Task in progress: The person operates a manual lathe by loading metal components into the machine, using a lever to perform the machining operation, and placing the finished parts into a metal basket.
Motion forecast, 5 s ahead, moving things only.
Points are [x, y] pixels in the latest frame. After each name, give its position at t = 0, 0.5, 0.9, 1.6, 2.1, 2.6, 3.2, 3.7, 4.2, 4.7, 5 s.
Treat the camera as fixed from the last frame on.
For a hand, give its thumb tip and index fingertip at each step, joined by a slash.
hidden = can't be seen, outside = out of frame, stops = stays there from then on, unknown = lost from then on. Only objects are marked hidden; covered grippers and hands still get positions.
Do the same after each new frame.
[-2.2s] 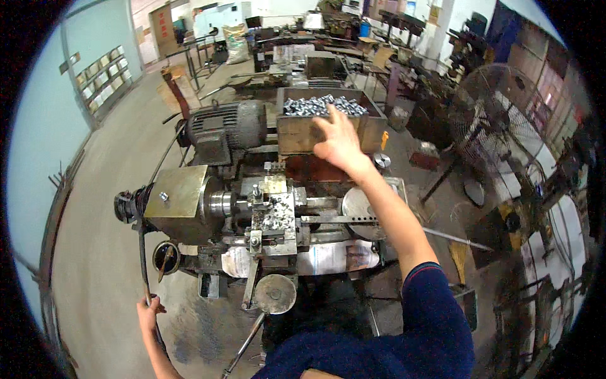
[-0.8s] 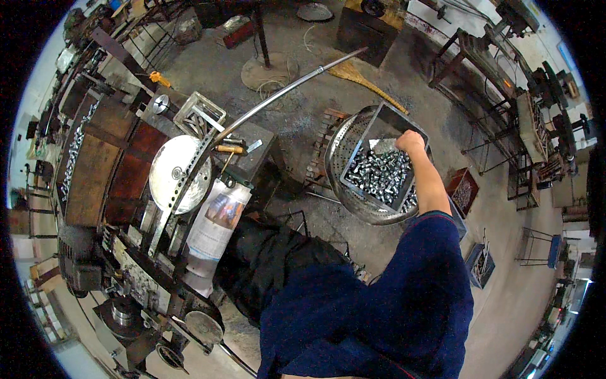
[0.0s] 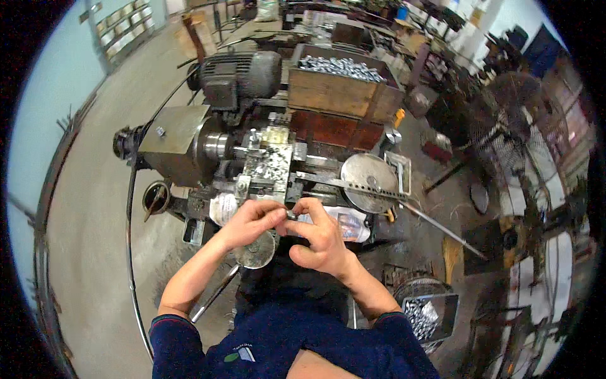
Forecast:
long dark steel clamping lever: [130, 242] [130, 242] [123, 234] [122, 220] [114, 233] stops
shiny steel feed lever: [443, 230] [443, 230] [443, 230] [443, 230] [443, 230] [446, 231] [405, 258] [397, 259] [447, 226] [445, 229] [445, 233]
small shiny metal fitting: [291, 215] [256, 204] [243, 140] [240, 142] [242, 149] stops
left hand: [281, 211]/[285, 214] [248, 208]/[245, 213] [135, 223]/[131, 210] [117, 253]/[115, 251] [147, 233]/[141, 228] [183, 237]/[182, 229] [174, 268]/[172, 265] [180, 246]/[178, 242] [194, 230]/[186, 234] [195, 238]/[187, 236] [184, 244]/[182, 236]
right hand: [299, 247]/[290, 225] [266, 233]/[251, 217] [246, 166]/[248, 155] [234, 157]/[238, 151] [299, 158]/[294, 142] [429, 223]/[433, 209] [407, 290]/[415, 284] [400, 288]/[407, 287] [447, 227]/[451, 225] [429, 235]/[447, 219] [389, 216]/[394, 193]

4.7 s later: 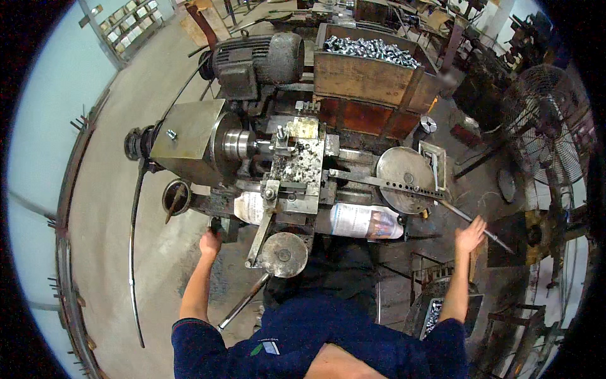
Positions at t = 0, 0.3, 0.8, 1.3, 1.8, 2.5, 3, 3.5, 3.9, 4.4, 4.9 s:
long dark steel clamping lever: [133, 235] [133, 235] [134, 231] [150, 233] [150, 221] [144, 217] [139, 215] [150, 237] [148, 243] [147, 242] [123, 234]
small shiny metal fitting: hidden hidden hidden hidden hidden hidden hidden [444, 237] [259, 138] [257, 138] hidden
left hand: [219, 234]/[211, 233] [208, 242]/[205, 234] [137, 244]/[130, 245] [161, 245]/[160, 246] [160, 238]/[159, 236] [154, 234]/[155, 234] [145, 233]/[144, 233] [159, 236]/[160, 237] [166, 261]/[155, 254] [164, 263]/[155, 258] [127, 250]/[126, 248]
right hand: [460, 231]/[478, 215] [424, 218]/[431, 193] [261, 166]/[261, 156] [287, 150]/[291, 139] [373, 147]/[373, 119] [463, 321]/[462, 325] [459, 313]/[458, 315] [445, 252]/[440, 246] [274, 166]/[272, 155] [254, 156]/[259, 145] [256, 159]/[256, 151]

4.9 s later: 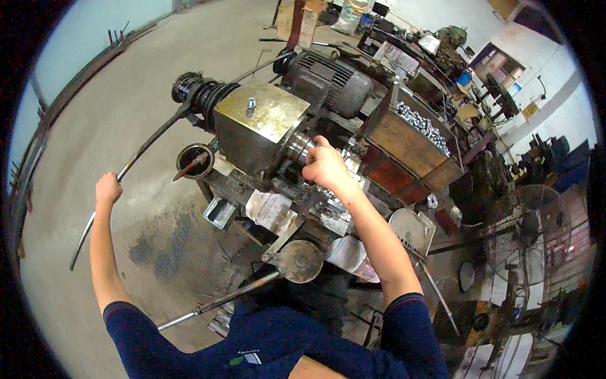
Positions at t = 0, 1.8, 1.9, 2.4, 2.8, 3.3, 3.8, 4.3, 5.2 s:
long dark steel clamping lever: [130, 164] [155, 178] [155, 178] [155, 178] [155, 178] [155, 178] [155, 178] [155, 178] [164, 181]
shiny steel feed lever: [440, 298] [395, 305] [405, 305] [442, 288] [441, 293] stops
left hand: [116, 182]/[116, 180] [193, 224]/[192, 217] [194, 216]/[192, 210] [214, 212]/[203, 212] [210, 216]/[204, 211] [198, 218]/[197, 210] [195, 224]/[194, 218] [160, 177]/[161, 167] [163, 197]/[162, 197]
right hand: [311, 168]/[313, 161] [388, 334]/[393, 336] [405, 329]/[410, 332] [444, 290]/[446, 290] [425, 296]/[444, 289] [372, 301]/[372, 284] [360, 360]/[349, 361] [346, 198]/[339, 179] [362, 161]/[365, 154]

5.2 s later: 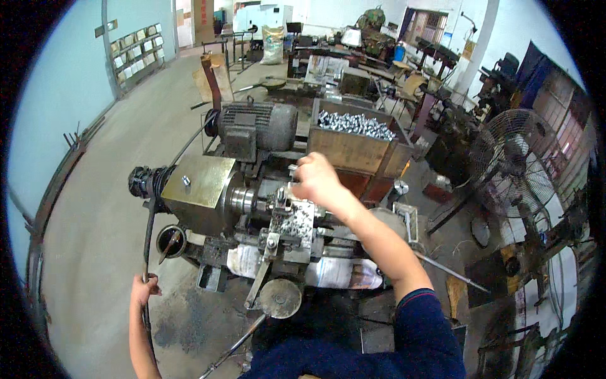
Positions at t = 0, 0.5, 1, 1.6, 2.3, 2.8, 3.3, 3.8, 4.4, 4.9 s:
long dark steel clamping lever: [146, 265] [147, 263] [149, 235] [146, 240] [143, 244] [147, 273] [142, 263] [125, 262] [128, 266] [128, 266]
shiny steel feed lever: [453, 273] [453, 273] [453, 273] [453, 273] [453, 273] [453, 273] [453, 273] [453, 273] [453, 273] [418, 299]
small shiny metal fitting: hidden hidden hidden hidden [396, 260] [261, 190] [263, 196] [265, 203] stops
left hand: [155, 278]/[155, 278] [154, 276]/[154, 276] [150, 271]/[149, 270] [155, 263]/[153, 263] [146, 271]/[143, 269] [157, 314]/[147, 309] [142, 303]/[137, 303] [132, 274]/[125, 268] [195, 279]/[193, 271] [188, 314]/[186, 310]
right hand: [302, 187]/[303, 180] [352, 212]/[351, 192] [454, 326]/[458, 322] [439, 361]/[441, 363] [398, 275]/[396, 270] [268, 214]/[268, 207] [259, 208]/[265, 199] [285, 213]/[283, 202] [442, 272]/[447, 260] [424, 325]/[430, 321]

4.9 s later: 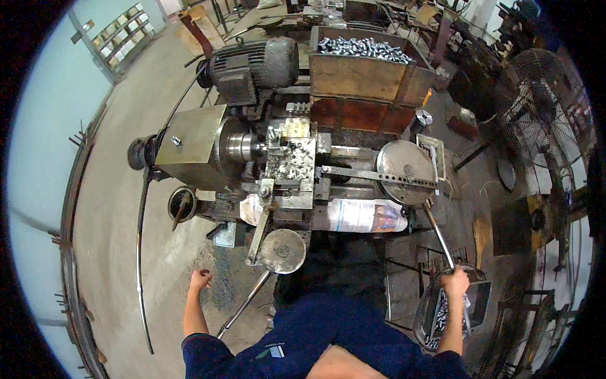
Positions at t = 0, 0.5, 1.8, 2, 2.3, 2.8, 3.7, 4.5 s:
long dark steel clamping lever: [139, 244] [139, 244] [139, 244] [139, 244] [139, 244] [142, 247] [159, 238] [153, 231]
shiny steel feed lever: [443, 246] [430, 251] [479, 216] stops
left hand: [211, 275]/[209, 272] [214, 255]/[214, 251] [226, 237]/[219, 236] [219, 239]/[215, 234] [159, 243]/[153, 233] [147, 268]/[142, 268] [171, 272]/[165, 271] [163, 253]/[162, 247]
right hand: [448, 276]/[455, 272] [431, 286]/[436, 284] [460, 215]/[470, 200] [442, 191]/[445, 172] [362, 159]/[351, 137] [287, 145]/[277, 132] [263, 162]/[262, 153] [426, 151]/[427, 133]

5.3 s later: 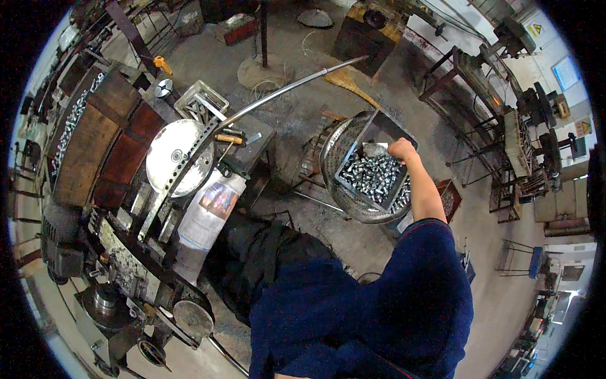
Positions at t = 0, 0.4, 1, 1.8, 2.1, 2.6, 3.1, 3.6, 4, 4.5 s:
small shiny metal fitting: hidden hidden hidden [170, 233] [166, 253] [144, 272] [113, 253] [108, 256] [120, 262] [120, 262]
left hand: outside outside outside [140, 283]/[169, 276] [146, 298]/[166, 298] [148, 331]/[154, 322] outside outside [181, 369]/[178, 369] [191, 343]/[184, 340]
right hand: [392, 148]/[398, 147] [390, 147]/[396, 150] [392, 146]/[398, 143] [184, 276]/[157, 271] [177, 293]/[159, 294] [145, 310]/[136, 311] [119, 288]/[115, 278] [109, 294]/[109, 286] [107, 268]/[93, 266] [264, 102]/[249, 84]

